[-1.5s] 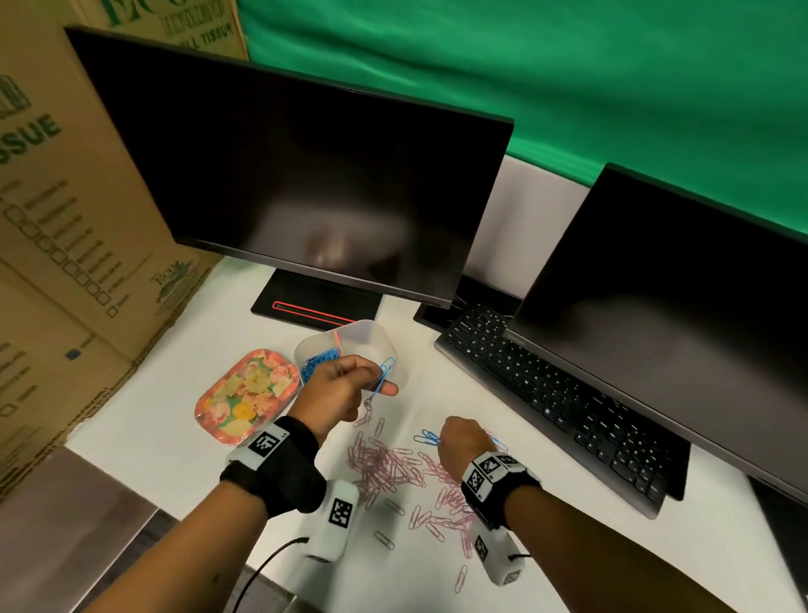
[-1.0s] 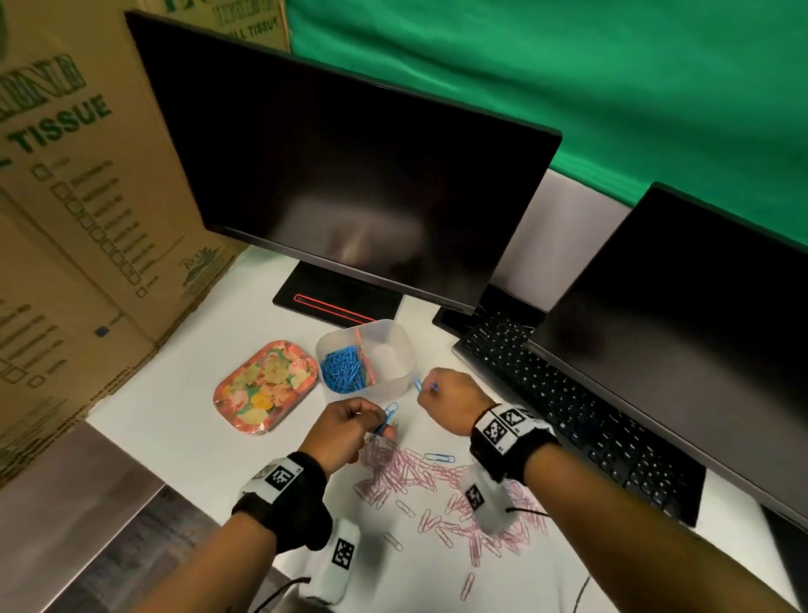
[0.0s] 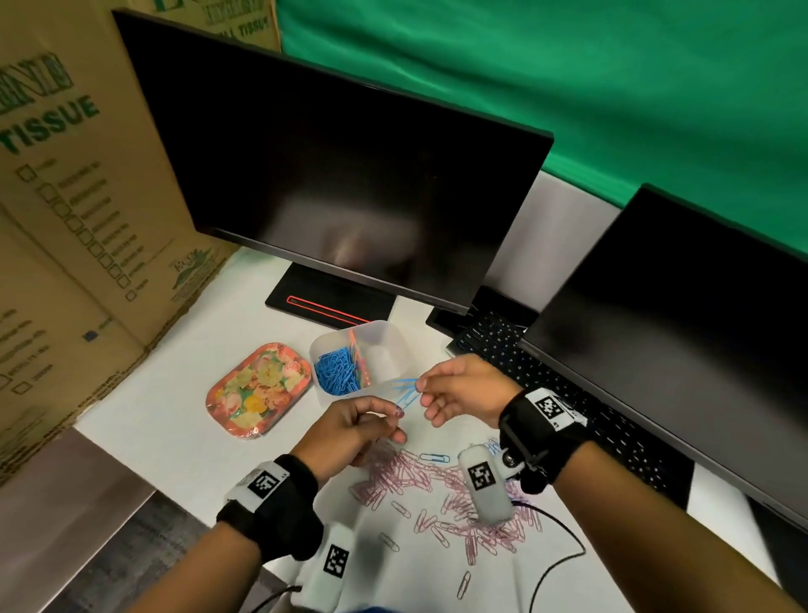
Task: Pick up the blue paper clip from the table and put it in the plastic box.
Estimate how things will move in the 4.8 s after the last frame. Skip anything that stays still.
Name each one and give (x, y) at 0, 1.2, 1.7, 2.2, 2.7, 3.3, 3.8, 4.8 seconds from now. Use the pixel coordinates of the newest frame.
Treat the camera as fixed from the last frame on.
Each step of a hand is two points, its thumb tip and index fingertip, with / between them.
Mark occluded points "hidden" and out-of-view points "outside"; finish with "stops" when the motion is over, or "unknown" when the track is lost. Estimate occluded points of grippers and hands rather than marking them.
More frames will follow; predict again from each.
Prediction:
linked blue paper clips: (407, 392) (447, 380) (434, 397) (448, 381) (457, 371) (458, 370) (464, 362) (482, 362)
pink paper clip: hidden (419, 386) (429, 394) (433, 387) (433, 379) (431, 383) (437, 370) hidden
left hand: (393, 417)/(398, 416) (410, 386)/(418, 392) (423, 393)/(430, 402) (426, 384)/(436, 388) (424, 380)/(431, 387) (430, 375)/(436, 397) (431, 363)/(434, 386) (439, 345)/(442, 371)
right hand: (418, 389)/(418, 392) (469, 382)/(461, 382) (432, 417)/(419, 375) (451, 390)/(437, 408) (468, 380)/(445, 386) (469, 374)/(452, 383) (480, 374)/(472, 389) (486, 364)/(477, 375)

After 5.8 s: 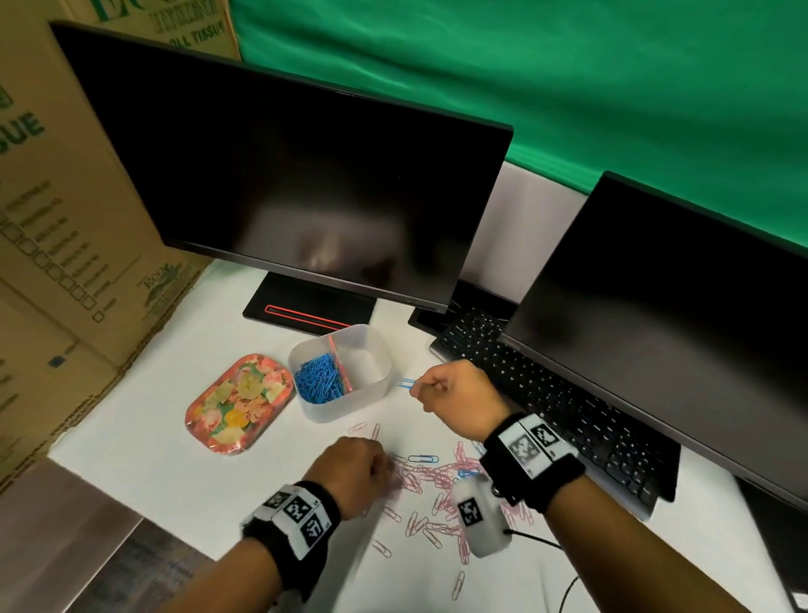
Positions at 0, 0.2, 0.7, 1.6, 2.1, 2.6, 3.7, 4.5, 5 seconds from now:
linked blue paper clips: (409, 383) (359, 369) hidden hidden hidden hidden hidden hidden hidden
blue paper clip: (423, 459) hidden hidden (442, 460) (460, 444) hidden hidden hidden hidden
left hand: (385, 469)/(382, 475) (367, 430)/(371, 428) (296, 323)/(305, 343) (415, 451)/(416, 446) (431, 448)/(446, 436) (476, 450)/(482, 455) (446, 475)/(451, 475) (449, 478)/(457, 484) (446, 470)/(455, 464)
right hand: (416, 388)/(414, 400) (370, 372)/(368, 382) (369, 366)/(358, 359) (479, 484)/(474, 466) (487, 478)/(485, 480) (495, 469)/(496, 467) (497, 475)/(495, 481) (506, 472)/(511, 480) (499, 472)/(505, 480)

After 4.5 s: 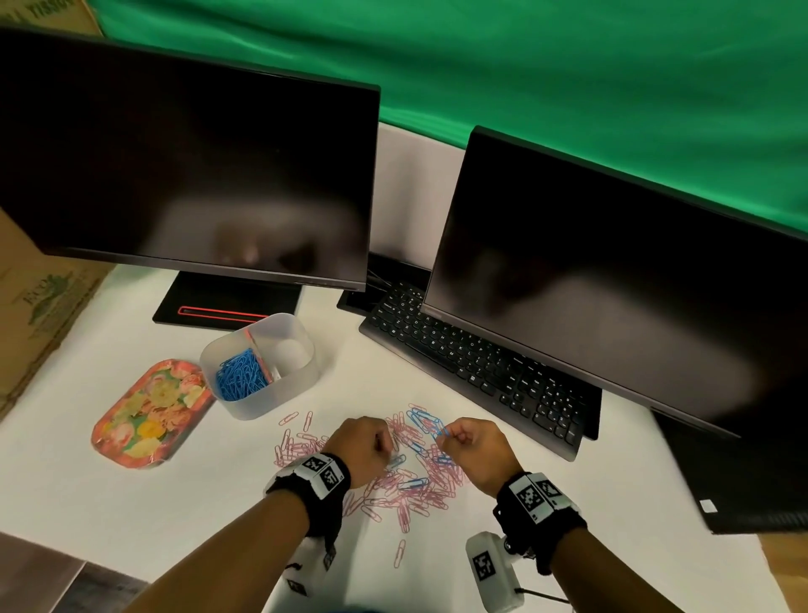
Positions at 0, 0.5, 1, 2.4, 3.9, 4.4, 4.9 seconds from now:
bunch of blue paper clips: (427, 427) (427, 427) (427, 427) (427, 427) (444, 420) hidden hidden
left hand: (382, 453)/(388, 457) (379, 445)/(389, 439) (386, 439)/(389, 440) (378, 418)/(392, 422) (376, 436)/(379, 439) (354, 426)/(367, 416) (406, 466)/(408, 467)
right hand: (436, 437)/(441, 445) (430, 439)/(436, 445) (419, 433)/(424, 438) (445, 420)/(441, 413) (437, 413)/(430, 407) (420, 424)/(415, 423) (420, 416)/(420, 413)

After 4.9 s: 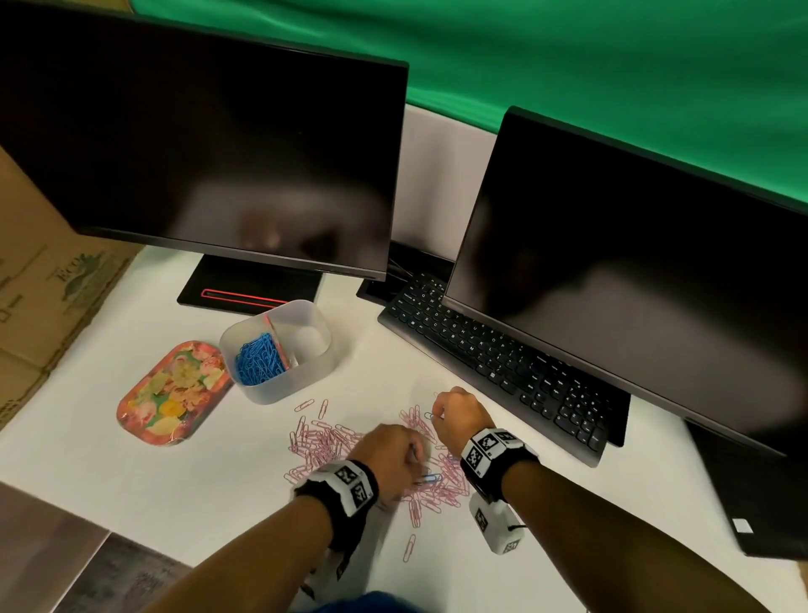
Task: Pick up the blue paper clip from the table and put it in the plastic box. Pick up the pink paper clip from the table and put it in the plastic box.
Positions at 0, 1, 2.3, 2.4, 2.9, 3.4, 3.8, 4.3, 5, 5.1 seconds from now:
bunch of blue paper clips: hidden (495, 452) (308, 385) (281, 372) hidden hidden hidden hidden hidden hidden
pile of pink paper clips: (423, 470) (423, 470) (423, 470) (423, 470) (423, 470) (377, 469) (385, 466) (345, 463) (377, 472) (376, 468)
left hand: (419, 462)/(421, 462) (405, 435)/(415, 432) (297, 347)/(332, 361) (269, 332)/(309, 341) (233, 305)/(250, 320) (321, 437)/(308, 402) (373, 485)/(381, 430) (328, 497)/(310, 419) (352, 503)/(343, 440) (356, 486)/(349, 437)
right hand: (436, 410)/(437, 407) (483, 428)/(486, 441) (322, 375)/(317, 378) (287, 359)/(276, 357) (365, 341)/(351, 337) (442, 444)/(467, 417) (402, 458)/(414, 419) (384, 465)/(380, 417) (420, 488)/(418, 453) (406, 478)/(406, 445)

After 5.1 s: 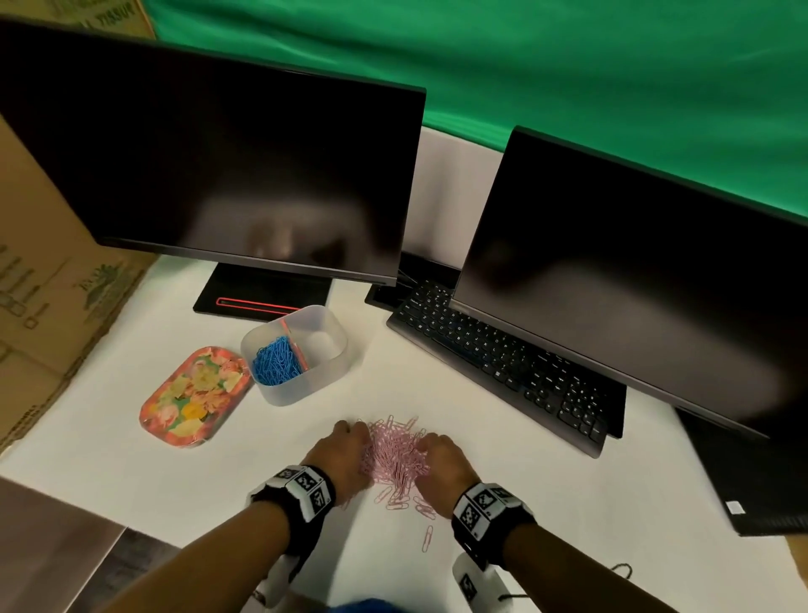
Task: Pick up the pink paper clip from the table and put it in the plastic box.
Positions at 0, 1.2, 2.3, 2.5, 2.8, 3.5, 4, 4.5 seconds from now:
bunch of pink paper clips: hidden (344, 368) (322, 348) stops
left hand: (375, 480)/(366, 435) (347, 376)/(345, 364) (304, 433)/(320, 421) (307, 445)/(323, 427) (345, 484)/(344, 403) (379, 495)/(382, 423) (366, 443)/(375, 443) (369, 432)/(375, 430)
right hand: (422, 472)/(419, 441) (421, 457)/(416, 453) (326, 331)/(324, 323) (353, 329)/(346, 321) (404, 432)/(390, 398) (400, 501)/(405, 437) (405, 452)/(403, 444) (412, 448)/(412, 450)

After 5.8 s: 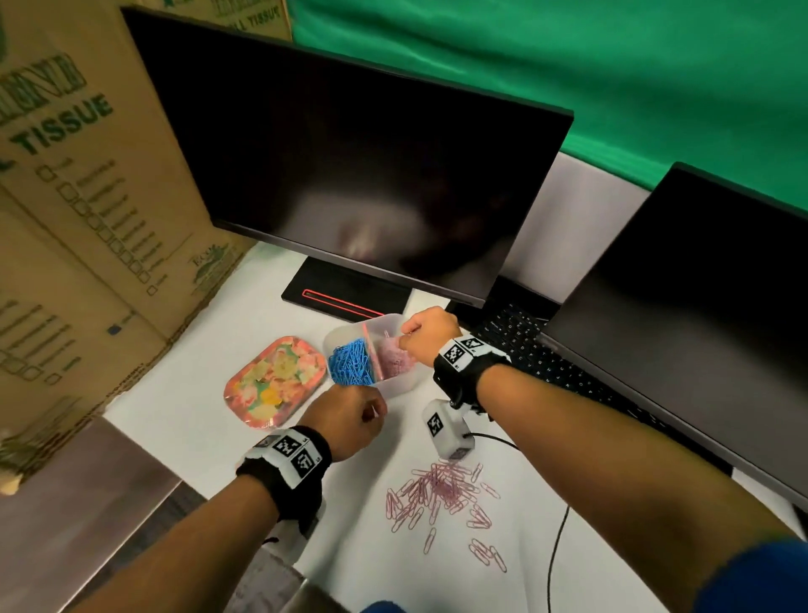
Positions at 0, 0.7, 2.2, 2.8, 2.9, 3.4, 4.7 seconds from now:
pile of pink paper clips: (439, 494) (438, 511) (450, 508) (457, 519) stops
bunch of pink paper clips: hidden hidden (428, 480) (411, 345) hidden hidden hidden
bunch of pink paper clips: hidden hidden (461, 499) (465, 461) (460, 450) (405, 331) hidden
left hand: (379, 415)/(385, 416) (414, 509)/(429, 484) (426, 476)/(437, 475) (410, 341)/(415, 339) (403, 341)/(412, 339) (370, 373)/(379, 373) (424, 551)/(428, 488)
right hand: (402, 340)/(404, 341) (455, 514)/(436, 468) (460, 497)/(460, 504) (466, 465)/(463, 469) (462, 456)/(459, 458) (413, 341)/(407, 345) (499, 561)/(496, 511)

